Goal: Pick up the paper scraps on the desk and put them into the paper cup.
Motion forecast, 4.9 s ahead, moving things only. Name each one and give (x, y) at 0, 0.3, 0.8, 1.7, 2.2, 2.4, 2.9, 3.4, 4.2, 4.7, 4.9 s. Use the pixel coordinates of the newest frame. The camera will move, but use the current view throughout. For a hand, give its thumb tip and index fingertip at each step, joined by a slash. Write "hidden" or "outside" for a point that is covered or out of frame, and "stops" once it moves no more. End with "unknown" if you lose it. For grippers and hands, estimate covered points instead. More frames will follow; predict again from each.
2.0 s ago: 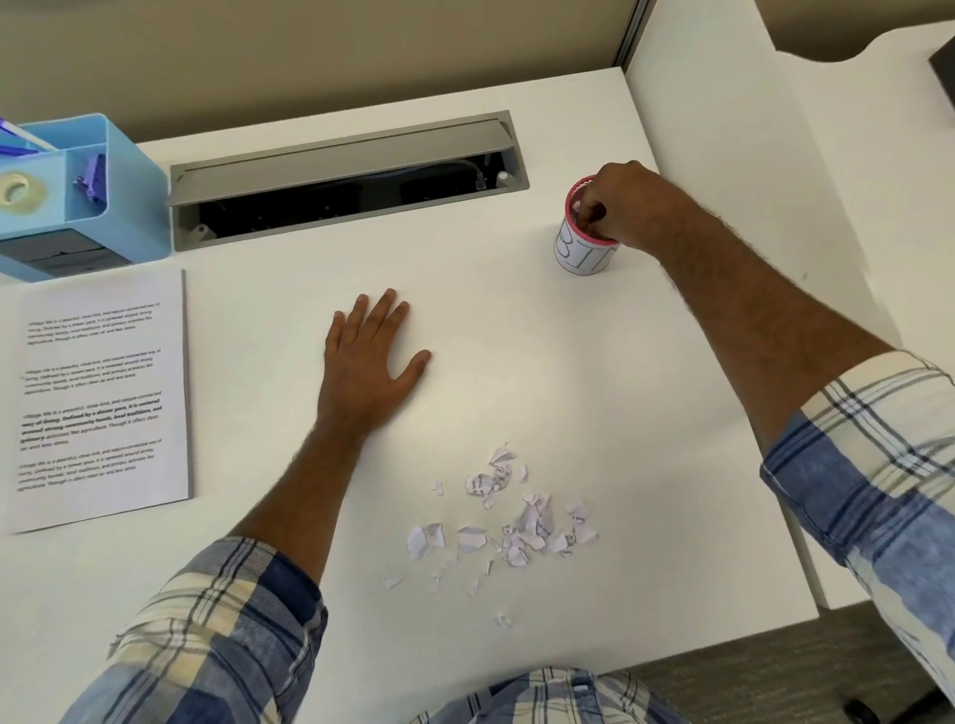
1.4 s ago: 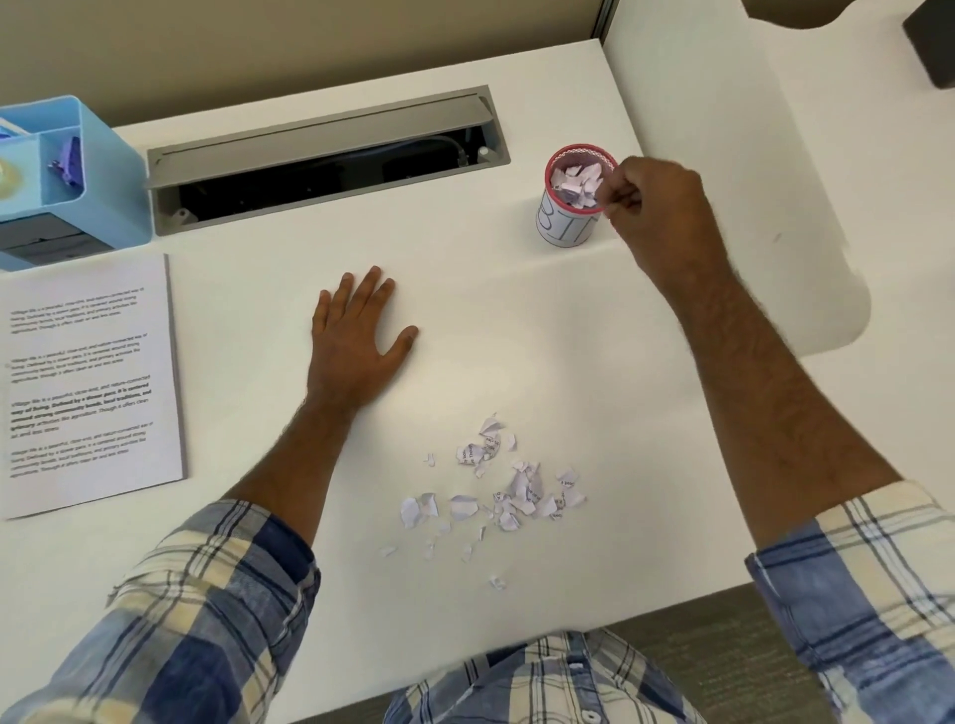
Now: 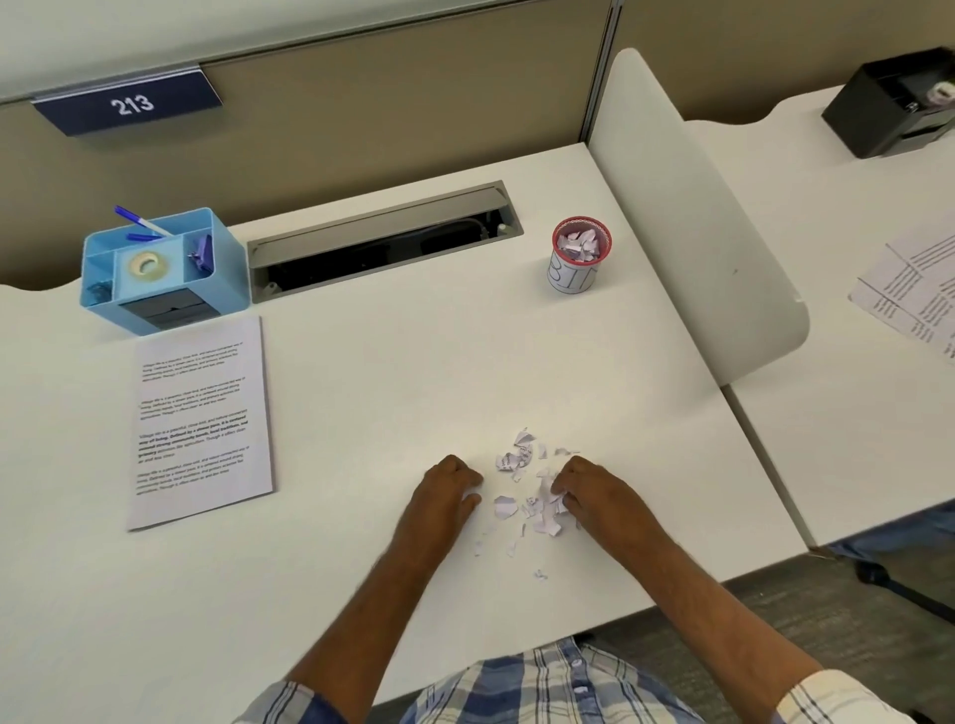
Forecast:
bunch of white paper scraps: (551, 494) (557, 480) (584, 380) (583, 237) hidden hidden hidden hidden hidden hidden hidden
small white paper scrap: (472, 494) hidden hidden hidden (591, 229) (590, 230) hidden hidden hidden hidden hidden
crumpled printed paper scraps: (515, 455) (515, 455) (515, 455) (515, 455) (515, 455) (515, 455) (515, 455) (513, 462) (594, 296) (578, 238) (578, 238)
left hand: (470, 497)/(474, 484) (465, 489)/(478, 489) (479, 430)/(487, 423) (500, 384)/(504, 375) (583, 238)/(586, 230) (589, 235)/(585, 229) (523, 301)/(532, 296) (424, 413)/(407, 387) (467, 373)/(446, 337) stops
right hand: (572, 500)/(558, 493) (577, 485)/(564, 484) (591, 396)/(591, 380) (615, 232)/(612, 223) (614, 322)/(618, 313) (608, 348)/(608, 340) (571, 401)/(564, 387) (518, 454)/(509, 449) (598, 294)/(587, 285) (597, 229)/(589, 219) (603, 241)/(603, 236)

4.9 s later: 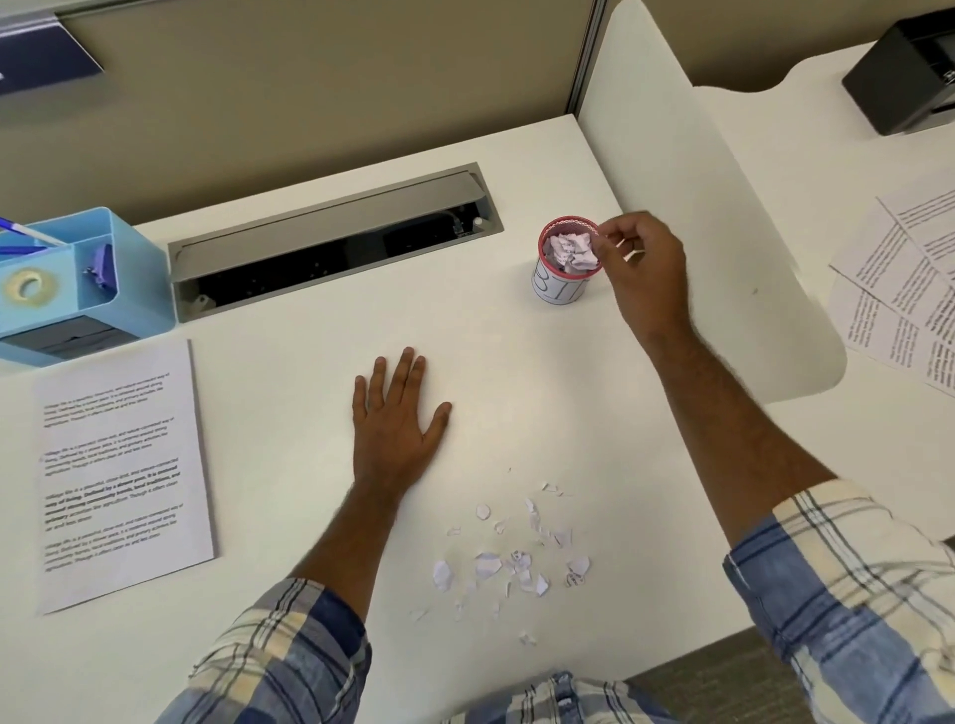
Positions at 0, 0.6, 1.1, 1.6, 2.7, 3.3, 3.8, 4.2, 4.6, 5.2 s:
small white paper bits: (548, 527) (548, 527) (543, 542) (565, 454) hidden hidden hidden hidden hidden hidden
bunch of printed paper scraps: (558, 576) (558, 576) (558, 576) (558, 576) (558, 576) (558, 576) (527, 595) (526, 567) (576, 504) (581, 268)
right hand: (600, 255)/(601, 248) (543, 514)/(530, 468) (574, 568)/(544, 552) (571, 460)/(559, 450) (608, 280)/(600, 267) (570, 567)/(566, 535) (513, 621)/(504, 569) (534, 582)/(531, 582) (575, 515)/(566, 507) (583, 274)/(587, 261)

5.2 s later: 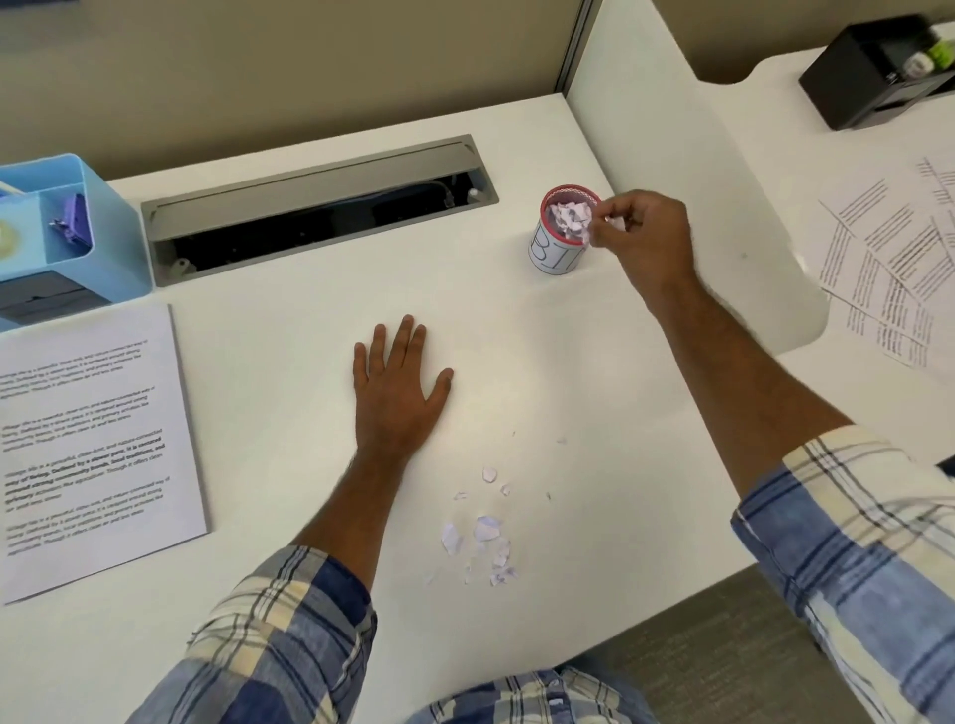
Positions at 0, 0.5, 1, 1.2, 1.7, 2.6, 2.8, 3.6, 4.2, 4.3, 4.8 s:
bunch of torn paper scraps: (489, 531) (489, 531) (489, 531) (489, 531) (489, 531) (496, 546) (485, 549) (566, 346) (578, 204) (579, 208) (574, 214)
right hand: (591, 234)/(594, 223) (608, 202)/(590, 187) (566, 245)/(556, 221) (587, 236)/(579, 216) (584, 417)/(568, 405) (492, 584)/(474, 531) (509, 563)/(484, 546) (561, 341)/(560, 336) (599, 211)/(580, 203) (601, 210)/(587, 203) (569, 342)/(557, 329)

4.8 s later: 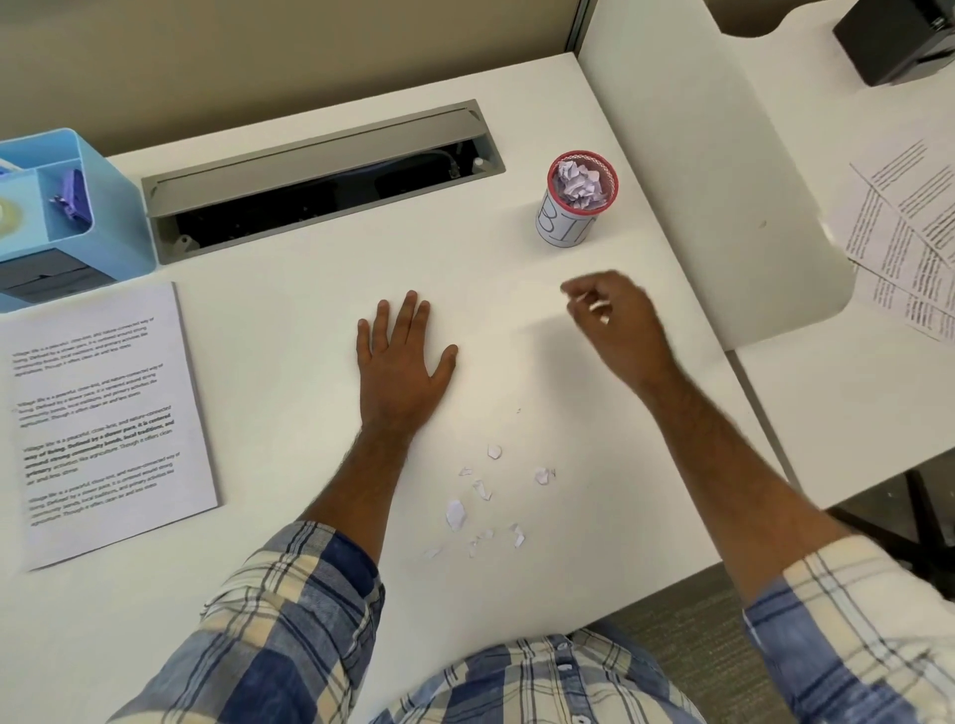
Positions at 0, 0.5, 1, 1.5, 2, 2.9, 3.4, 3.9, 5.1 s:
pinch of white paper scraps: (455, 514) (455, 514) hidden hidden hidden (549, 475) (572, 413) (597, 346) hidden
small curled paper scrap: (543, 476) (543, 476) (543, 476) (543, 476) (541, 469) (536, 455) (524, 462) stops
right hand: (576, 318)/(564, 304) (484, 470)/(477, 441) (445, 571)/(437, 545) (518, 545)/(494, 524) (543, 504)/(524, 499) (551, 491)/(530, 475) (578, 501)/(555, 494) (609, 350)/(598, 344) (542, 415)/(520, 398)

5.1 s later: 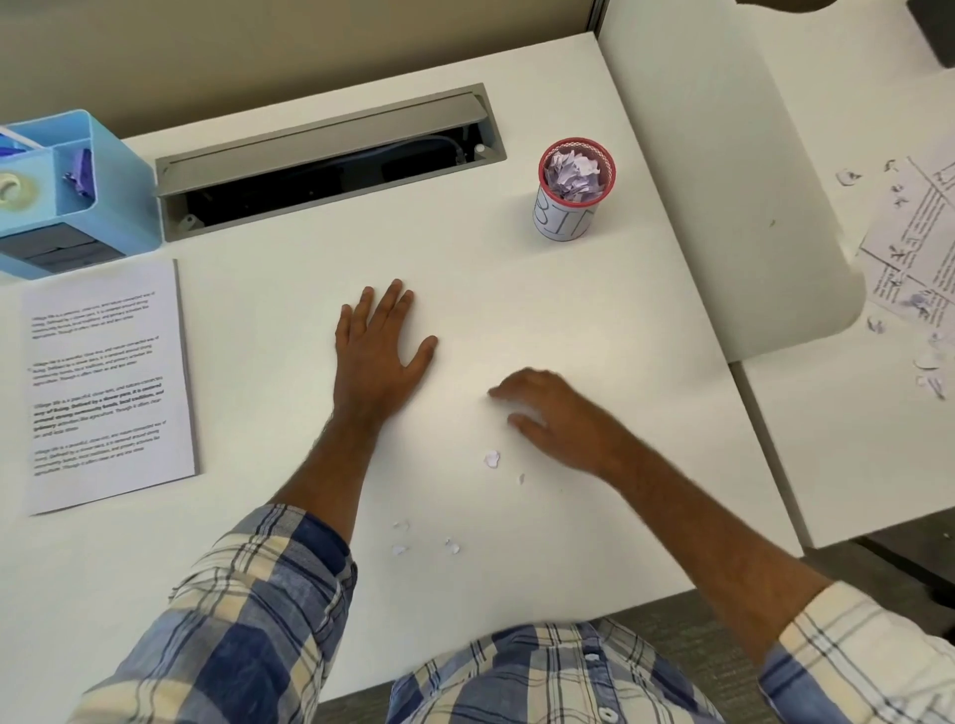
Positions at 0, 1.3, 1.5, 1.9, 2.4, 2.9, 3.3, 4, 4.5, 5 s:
small curled paper scrap: (492, 460) (556, 442) (566, 439) (593, 227) (591, 158) hidden hidden hidden hidden hidden
left hand: (426, 337)/(402, 294) (425, 338)/(402, 297) (426, 337)/(401, 296) (425, 339)/(402, 297) (425, 338)/(402, 296) (426, 341)/(402, 298) (406, 379)/(398, 330) (363, 450)/(355, 400) stops
right hand: (515, 414)/(494, 395) (559, 497)/(540, 488) (584, 438)/(570, 431) (604, 233)/(596, 227) (597, 171)/(596, 161) (609, 219)/(622, 152) (586, 410)/(580, 387) (541, 514)/(522, 498) (519, 515)/(498, 503) (440, 550)/(421, 525)

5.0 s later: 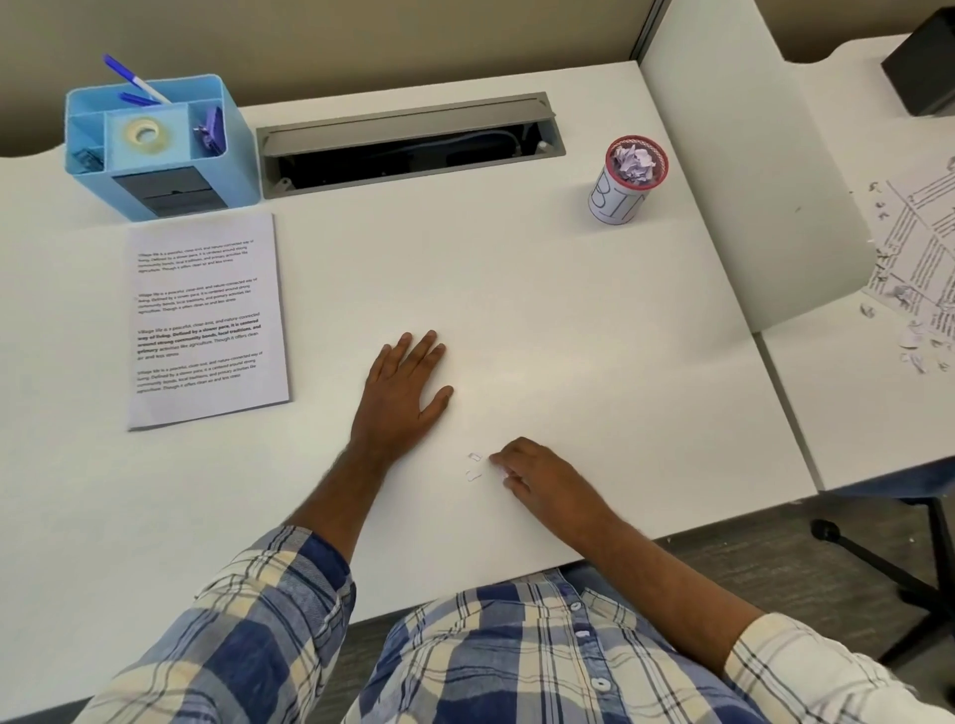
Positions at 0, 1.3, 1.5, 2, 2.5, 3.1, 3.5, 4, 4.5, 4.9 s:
tiny white paper bits: (483, 466) (617, 307) (635, 233) (649, 143) (640, 143) hidden hidden hidden hidden hidden
right hand: (510, 477)/(491, 456) (622, 314)/(618, 303) (639, 244)/(635, 233) (661, 156)/(648, 151) (665, 152)/(643, 149) (668, 159)/(655, 147) (551, 354)/(543, 347) (542, 425)/(540, 423) (558, 420)/(558, 417) (597, 342)/(596, 344)

